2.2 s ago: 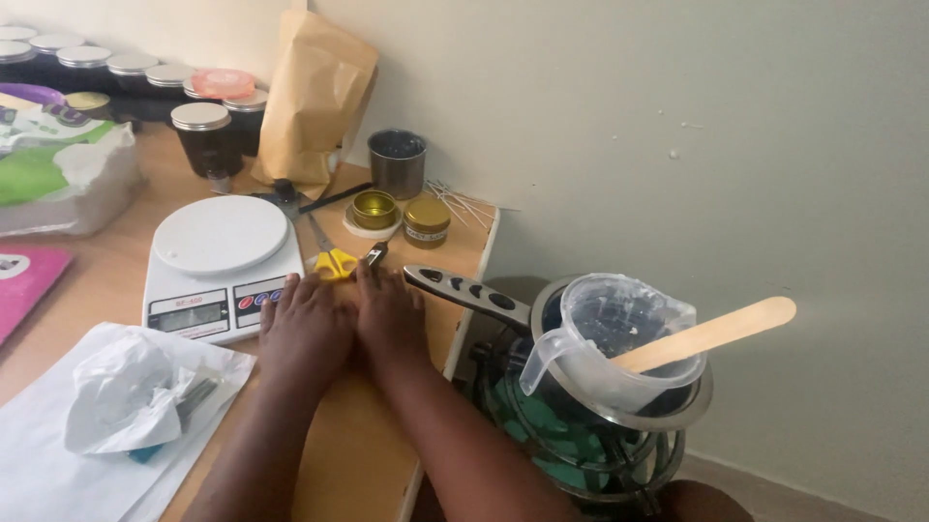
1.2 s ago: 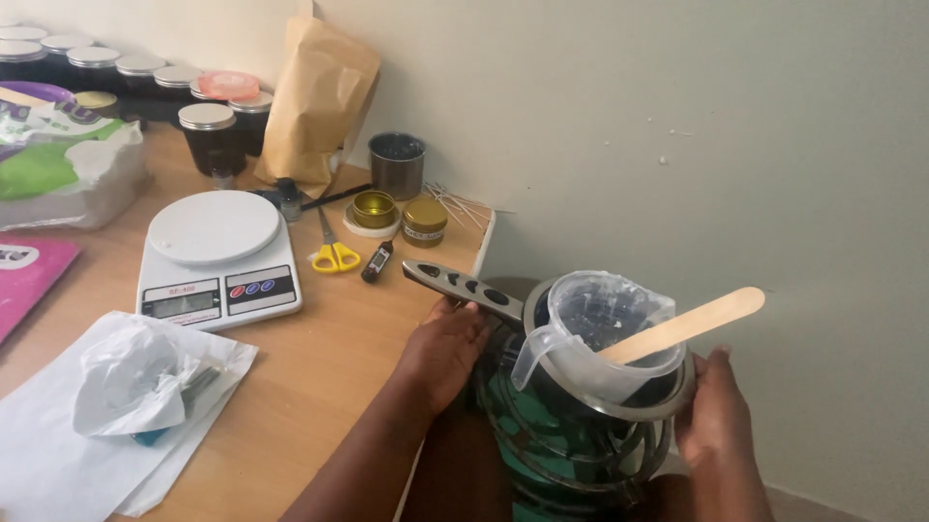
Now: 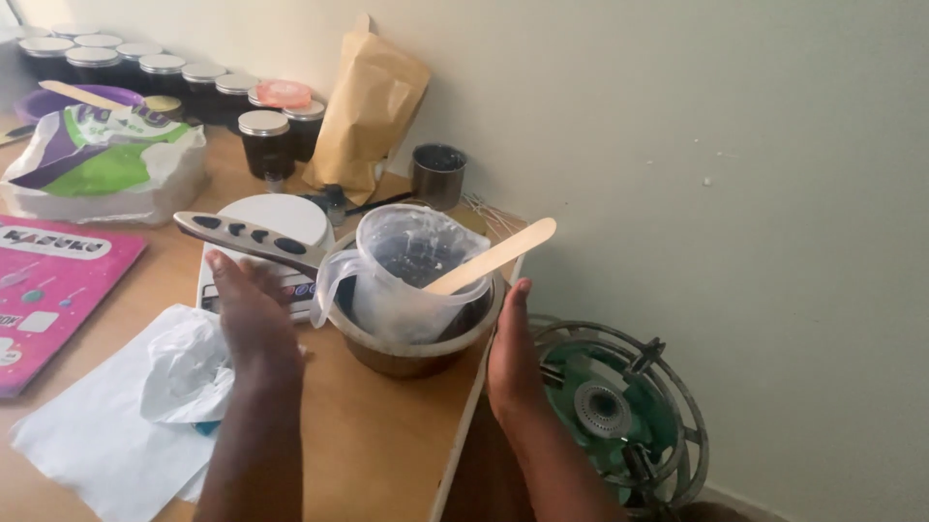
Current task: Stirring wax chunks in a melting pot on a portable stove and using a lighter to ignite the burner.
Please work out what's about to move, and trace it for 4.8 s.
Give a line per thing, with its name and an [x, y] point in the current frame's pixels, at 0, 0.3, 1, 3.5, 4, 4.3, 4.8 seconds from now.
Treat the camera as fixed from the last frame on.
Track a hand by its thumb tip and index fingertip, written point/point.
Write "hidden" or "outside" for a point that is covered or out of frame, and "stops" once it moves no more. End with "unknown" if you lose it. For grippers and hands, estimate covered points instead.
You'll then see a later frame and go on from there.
clear lighter with blue top: [208, 426] hidden hidden [569, 341] [566, 340] [568, 340] [573, 343]
crumpled white tissue: [186, 370] [202, 340] [286, 316] [261, 326] stops
left hand: [206, 240]/[262, 245] [272, 380]/[270, 364] [292, 276]/[283, 281] [558, 352]/[555, 357] [555, 352]/[552, 355] [556, 350]/[553, 353] [565, 355]/[561, 365]
right hand: [528, 261]/[509, 267] [548, 313]/[502, 303] [582, 321]/[534, 316] unknown

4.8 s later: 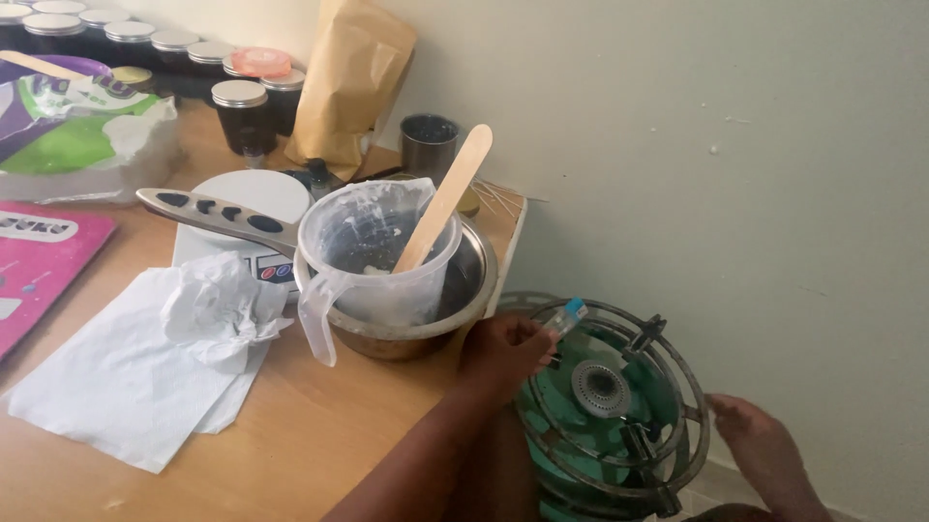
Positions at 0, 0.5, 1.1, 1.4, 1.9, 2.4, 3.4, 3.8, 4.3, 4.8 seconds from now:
steel saucepan with long handle: [399, 315] [399, 315] [399, 315] [399, 315] [399, 315] [399, 315] [409, 315] [517, 325] [637, 368] [645, 385]
clear plastic measuring jug: [379, 252] [379, 252] [379, 252] [379, 252] [379, 252] [379, 252] [408, 261] [541, 266] [646, 325] [668, 334]
wooden stirring stick: [444, 199] [444, 199] [444, 199] [444, 199] [444, 199] [444, 199] [484, 217] [625, 231] [709, 277] [729, 312]
clear lighter with blue top: [563, 320] [627, 353] [631, 383] [787, 392] [584, 353] [288, 366] [267, 379] [258, 384] stops
left hand: [554, 333]/[550, 344] [583, 365]/[578, 398] [559, 322]/[569, 364] [556, 316]/[567, 361] [576, 387]/[564, 396] [282, 431]/[292, 408] [281, 252]/[300, 244] [367, 273]/[387, 257] [490, 298]/[507, 299] [514, 317]/[539, 305]
right hand: [713, 411]/[700, 401] [623, 341]/[605, 337] [636, 402]/[634, 381] [832, 379]/[757, 383] [600, 351]/[563, 325] [506, 305]/[500, 287] [492, 298]/[486, 285] [607, 299]/[595, 297] [719, 355]/[722, 351] [719, 373]/[711, 366]

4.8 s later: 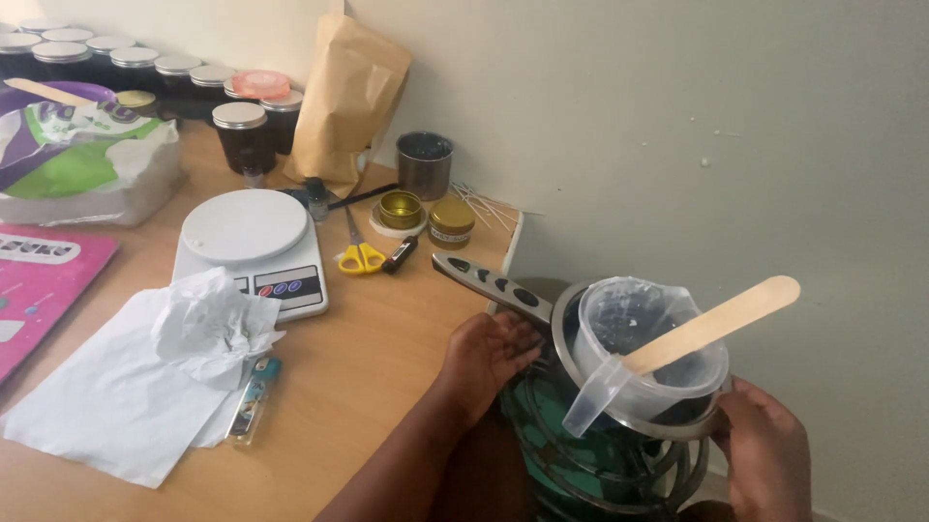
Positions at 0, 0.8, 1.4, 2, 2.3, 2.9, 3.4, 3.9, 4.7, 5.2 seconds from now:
clear plastic measuring jug: [649, 347] [637, 335] [647, 338] [646, 341] [651, 346] [648, 321] [653, 313] [648, 319] [645, 332] [648, 335]
wooden stirring stick: [711, 325] [701, 306] [717, 322] [695, 307] [694, 357] [711, 352] [707, 333] [701, 334] [762, 241] [777, 242]
left hand: [505, 330]/[532, 318] [506, 323]/[522, 320] [518, 318]/[530, 344] [589, 373]/[568, 348] [570, 365]/[571, 334] [564, 336]/[561, 313] [562, 317]/[573, 303] [568, 322]/[573, 317] [562, 321]/[573, 320] [560, 332]/[576, 323]
right hand: [710, 384]/[702, 377] [716, 391]/[706, 387] [721, 385]/[709, 382] [707, 300]/[722, 306] [702, 318]/[723, 322] [715, 334]/[710, 331] [731, 325]/[715, 333] [723, 324]/[706, 339] [817, 199]/[758, 225] [822, 240]/[814, 219]

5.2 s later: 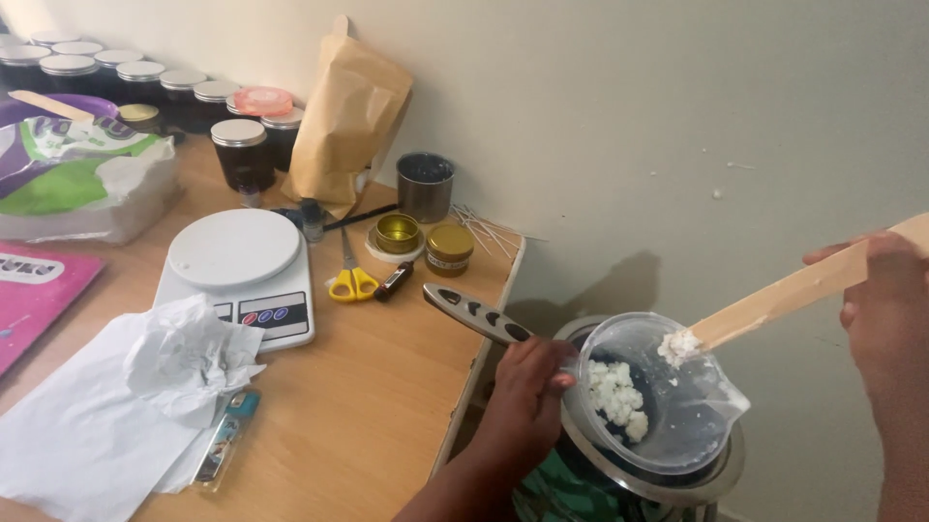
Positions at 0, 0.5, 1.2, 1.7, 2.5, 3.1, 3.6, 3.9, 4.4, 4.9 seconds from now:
clear plastic measuring jug: [656, 391] [658, 389] [657, 394] [649, 381] [633, 375] [651, 384] [637, 378] [649, 380] stops
wooden stirring stick: [798, 287] [799, 321] [784, 316] [810, 347] [766, 305] [720, 345] [668, 394] [703, 397] [660, 408] [692, 406]
left hand: [560, 377]/[577, 367] [575, 371]/[581, 366] [564, 372]/[576, 366] [572, 367]/[572, 363] [564, 364]/[568, 364] [567, 365]/[572, 360] [572, 368]/[572, 358] [582, 374]/[578, 362] [586, 386]/[583, 369] [582, 387]/[576, 363]
right hand: [850, 288]/[841, 265] [915, 280]/[865, 288] [865, 281]/[845, 272] [871, 373]/[840, 311] [824, 274]/[802, 272] [768, 313]/[743, 328] [687, 362]/[672, 375] [733, 360]/[713, 371] [678, 379]/[658, 368] [711, 378]/[713, 380]

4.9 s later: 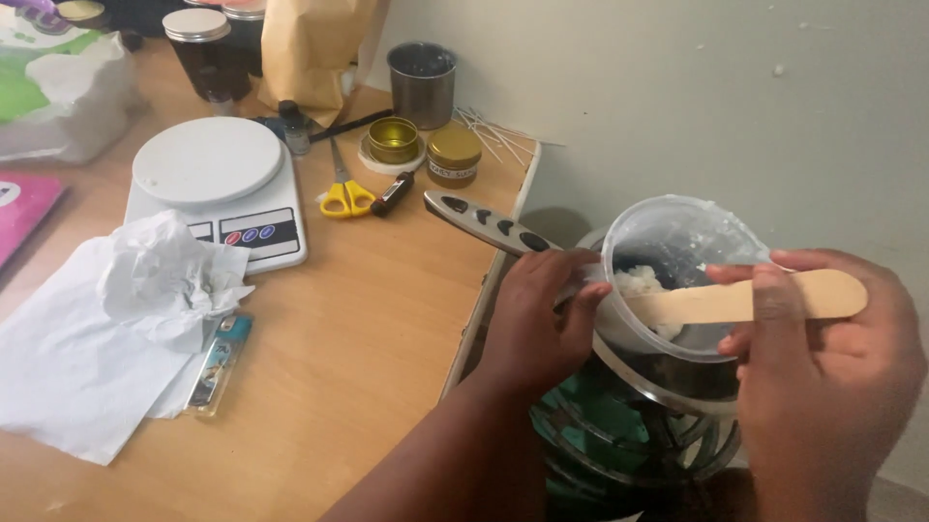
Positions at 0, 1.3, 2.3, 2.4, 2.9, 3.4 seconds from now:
wooden stirring stick: [743, 302] [790, 300] [701, 294] [699, 294] [742, 305] [766, 296]
right hand: [773, 266]/[775, 269] [863, 272]/[812, 286] [743, 274]/[710, 275] [731, 282]/[699, 279] [785, 280]/[747, 291] [812, 278]/[767, 284]

